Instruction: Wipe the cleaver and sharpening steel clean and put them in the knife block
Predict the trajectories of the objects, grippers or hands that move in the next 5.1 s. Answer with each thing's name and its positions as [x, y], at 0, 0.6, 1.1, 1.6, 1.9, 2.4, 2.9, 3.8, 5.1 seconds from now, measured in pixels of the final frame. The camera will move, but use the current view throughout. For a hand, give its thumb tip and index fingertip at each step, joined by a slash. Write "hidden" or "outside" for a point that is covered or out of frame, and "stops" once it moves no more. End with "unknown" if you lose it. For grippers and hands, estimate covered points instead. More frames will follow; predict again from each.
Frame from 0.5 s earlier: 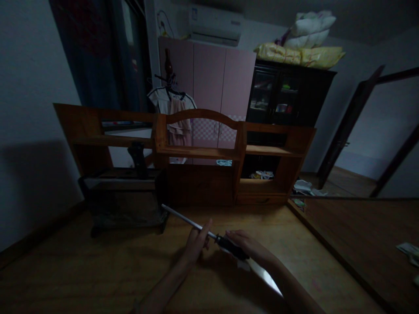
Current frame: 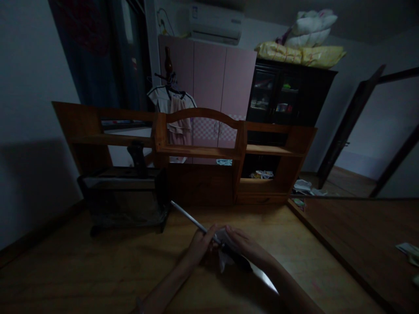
white wipe: [224, 248] [223, 251] [224, 253] [221, 256] [222, 246] [221, 232] [240, 240] [242, 230] [234, 227]
right hand: [228, 228]/[219, 234] [231, 224]/[219, 244] [223, 242]/[219, 247] [222, 244]/[225, 253] [221, 241]/[217, 239] [225, 235]/[219, 235] [233, 227]/[236, 240] [240, 220]/[246, 231] [235, 224]/[238, 233]

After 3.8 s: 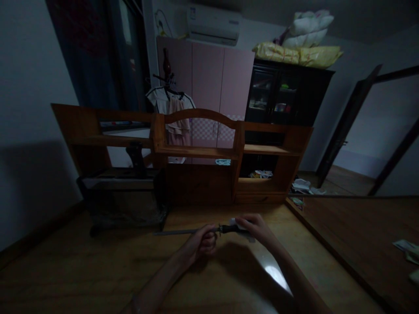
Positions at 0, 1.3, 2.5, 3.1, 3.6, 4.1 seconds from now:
right hand: [237, 218]/[244, 230] [233, 222]/[236, 232] [234, 223]/[239, 235] [237, 221]/[241, 233] [231, 224]/[235, 236] [236, 219]/[239, 232]

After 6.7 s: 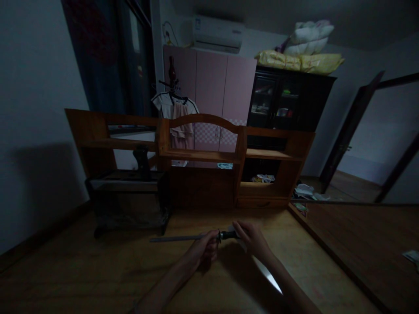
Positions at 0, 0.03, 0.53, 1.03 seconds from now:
white wipe: [236, 235] [236, 235] [236, 234] [245, 241]
right hand: [235, 224]/[239, 236] [235, 224]/[239, 236] [235, 224]/[239, 236] [240, 220]/[247, 233]

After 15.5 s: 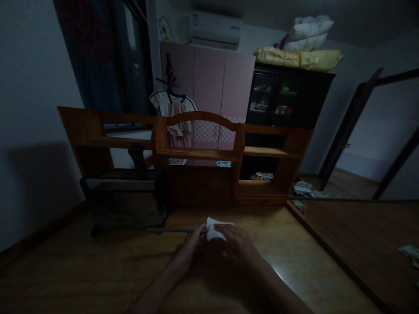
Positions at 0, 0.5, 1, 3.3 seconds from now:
white wipe: [217, 229] [216, 228] [215, 224] [232, 216]
right hand: [225, 243]/[214, 229] [224, 242]/[213, 229] [224, 235]/[215, 224] [241, 222]/[234, 211]

